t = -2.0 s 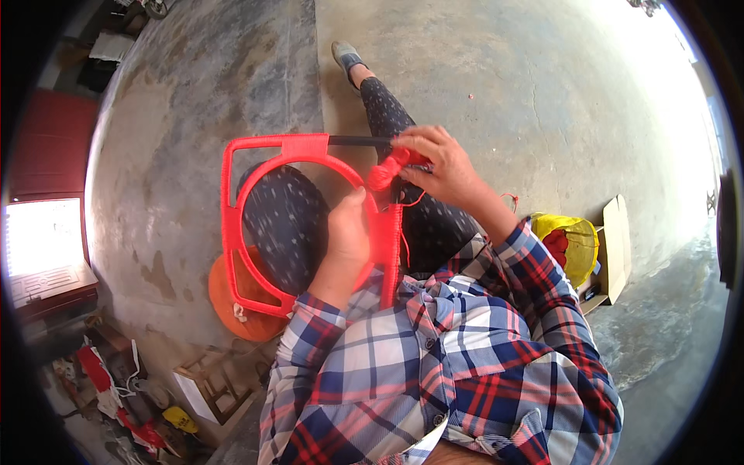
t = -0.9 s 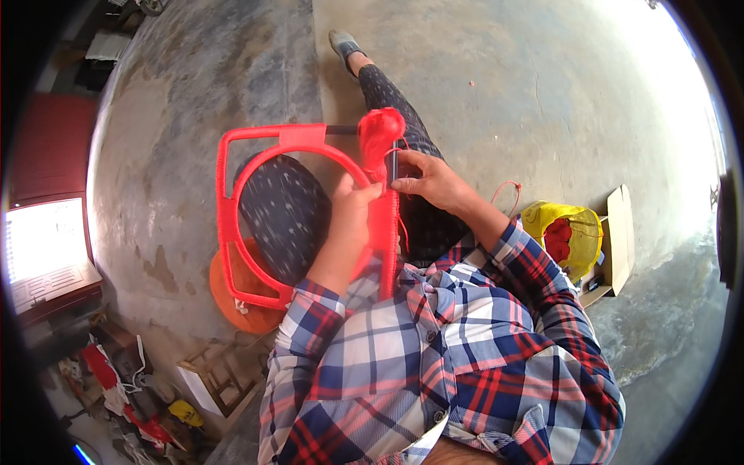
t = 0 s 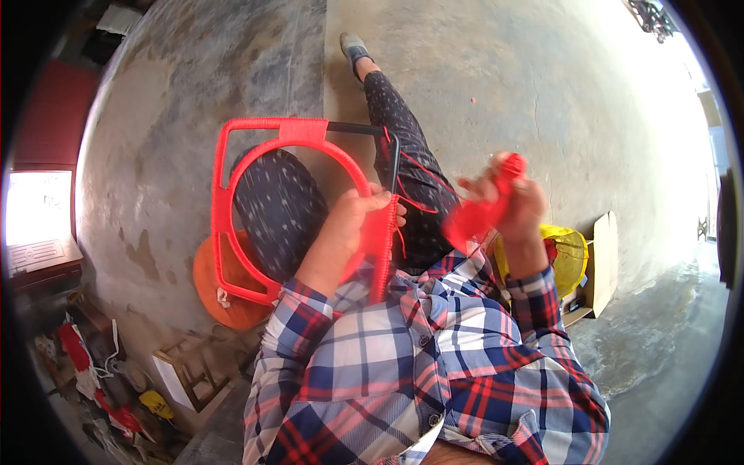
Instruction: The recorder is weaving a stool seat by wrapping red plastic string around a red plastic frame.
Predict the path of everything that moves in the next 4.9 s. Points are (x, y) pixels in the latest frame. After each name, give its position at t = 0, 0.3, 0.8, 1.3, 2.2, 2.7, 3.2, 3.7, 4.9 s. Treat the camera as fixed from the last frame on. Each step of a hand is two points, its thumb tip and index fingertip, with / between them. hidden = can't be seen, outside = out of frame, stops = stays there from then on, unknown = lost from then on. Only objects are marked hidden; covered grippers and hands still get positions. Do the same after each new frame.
red string-wrapped stool frame: (302, 212) (300, 211) (300, 211) (301, 213) (305, 208) (301, 210) (307, 206) (313, 204) (317, 209)
bundle of red plastic string: (484, 207) (551, 206) (479, 233) (509, 200) (424, 192) (441, 226) (411, 229) (413, 223) (407, 226)
left hand: (387, 194)/(384, 197) (384, 191)/(380, 194) (385, 187)/(389, 187) (386, 188)/(383, 191) (389, 190)/(385, 194) (376, 187)/(374, 188) (366, 189)/(365, 185) (371, 192)/(371, 190) (350, 199)/(354, 193)
right hand: (521, 181)/(498, 163) (562, 171)/(554, 157) (462, 241)/(470, 231) (517, 190)/(506, 172) (415, 178)/(411, 157) (429, 225)/(423, 216) (391, 230)/(383, 222) (394, 224)/(390, 216) (387, 226)/(387, 229)

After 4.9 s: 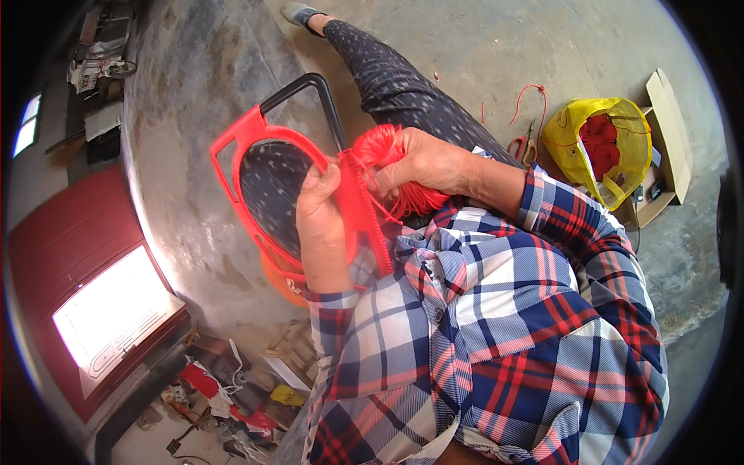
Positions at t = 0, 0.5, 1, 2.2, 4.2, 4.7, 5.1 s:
bundle of red plastic string: (398, 172) (399, 170) (410, 172) (412, 168) (462, 141) (561, 149) (628, 110)
left hand: (328, 169)/(332, 160) (338, 164)/(339, 157) (341, 177)/(312, 157) (329, 167)/(327, 154) (372, 166)/(386, 163) (344, 130)/(365, 130) (345, 141)/(354, 145)
right hand: (373, 182)/(376, 185) (386, 179)/(385, 179) (395, 178)/(392, 176) (397, 172)/(394, 173) (445, 138)/(449, 132) (548, 162)/(544, 139) (647, 93)/(635, 83)

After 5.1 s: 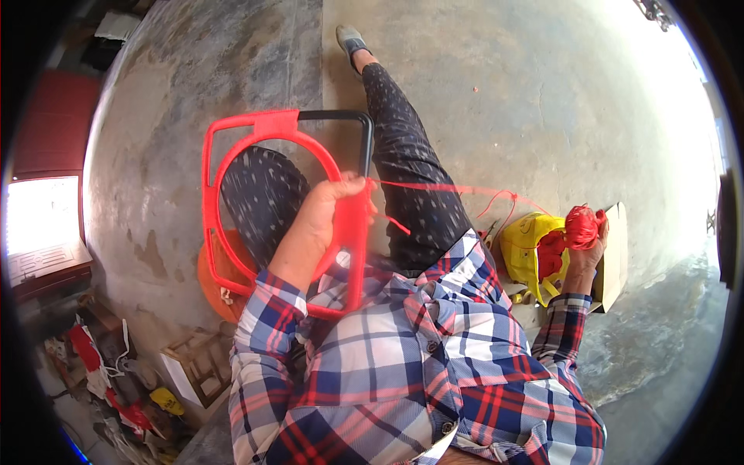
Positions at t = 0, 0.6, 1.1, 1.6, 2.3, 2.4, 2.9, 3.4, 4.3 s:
red string-wrapped stool frame: (286, 209) (303, 208) (299, 202) (277, 215) (286, 213) stops
bundle of red plastic string: (582, 228) (400, 169) (421, 138) (558, 233) (416, 144) (379, 149) (385, 140) (370, 127) (520, 185)
left hand: (360, 179)/(364, 186) (392, 192)/(391, 197) (390, 184)/(393, 188) (348, 174)/(355, 176) (340, 178)/(334, 153) (346, 175)/(326, 145) (356, 177)/(371, 167) (349, 160)/(380, 155) (381, 179)/(384, 187)
right hand: (604, 218)/(597, 208) (402, 173)/(395, 120) (439, 134)/(442, 116) (576, 213)/(565, 220) (432, 149)/(414, 128) (399, 150)/(380, 138) (399, 157)/(383, 145) (409, 163)/(411, 152) (517, 154)/(515, 140)

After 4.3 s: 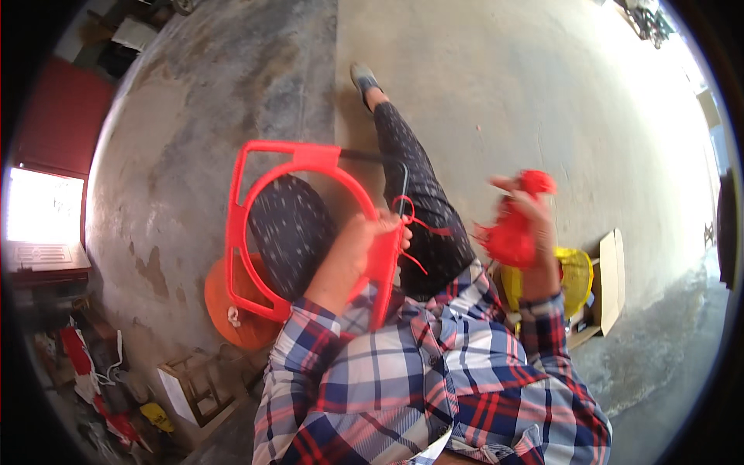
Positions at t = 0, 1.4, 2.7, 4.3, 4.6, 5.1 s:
bundle of red plastic string: (517, 221) (405, 196) (468, 216) (607, 278) (479, 258) (408, 192)
left hand: (397, 215)/(398, 222) (403, 220)/(403, 224) (371, 212)/(379, 201) (388, 210)/(394, 216) (388, 213)/(392, 220) (407, 220)/(409, 226)
right hand: (515, 194)/(513, 181) (405, 204)/(401, 153) (486, 201)/(469, 183) (630, 250)/(613, 234) (488, 247)/(478, 226) (405, 197)/(398, 163)

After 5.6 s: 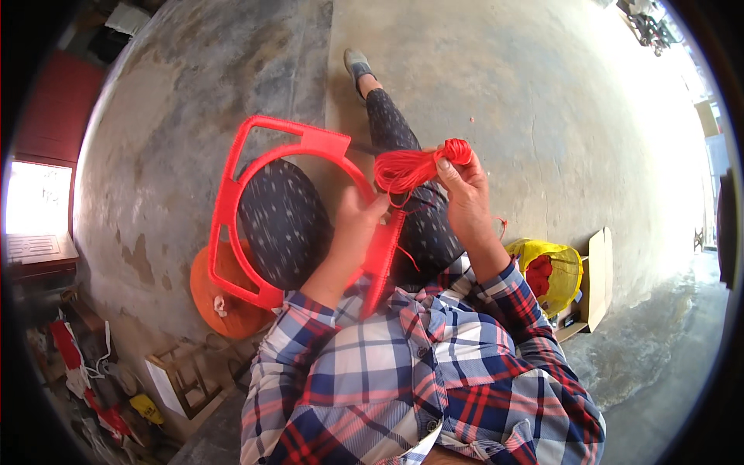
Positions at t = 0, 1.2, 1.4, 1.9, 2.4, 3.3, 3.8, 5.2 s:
bundle of red plastic string: (418, 165) (381, 177) (380, 177) (405, 200) (421, 196) (456, 245) (444, 232) (375, 158)
left hand: (390, 203)/(380, 195) (382, 193)/(372, 176) (382, 194)/(371, 176) (396, 213)/(399, 190) (398, 217)/(396, 185) (383, 205)/(390, 208) (380, 201)/(385, 208) (365, 195)/(382, 188)
right hand: (441, 162)/(438, 148) (409, 195)/(408, 213) (422, 192)/(416, 196) (424, 216)/(415, 198) (440, 194)/(436, 174) (442, 251)/(445, 246) (427, 224)/(430, 225) (426, 193)/(439, 163)

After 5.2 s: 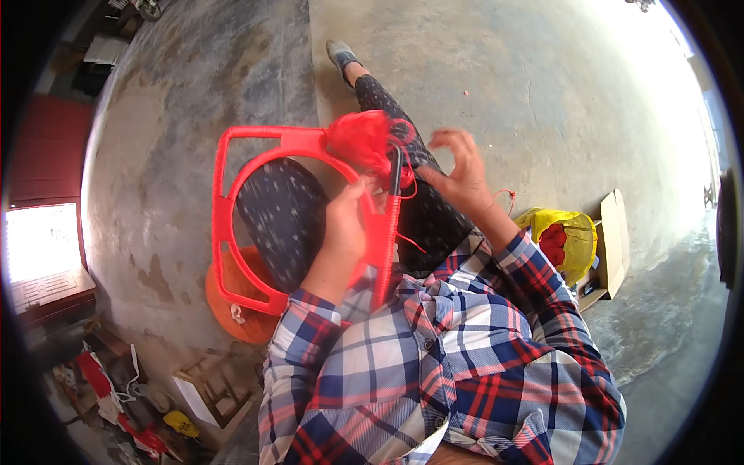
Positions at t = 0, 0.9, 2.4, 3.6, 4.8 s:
bundle of red plastic string: (364, 141) (505, 200) (402, 155) (442, 218) (397, 136)
left hand: (358, 179)/(376, 170) (387, 188)/(393, 193) (400, 189)/(404, 194) (375, 182)/(380, 187) (363, 177)/(387, 171)
right hand: (422, 169)/(431, 136) (505, 180)/(483, 162) (401, 166)/(388, 136) (432, 219)/(429, 212) (411, 170)/(414, 133)

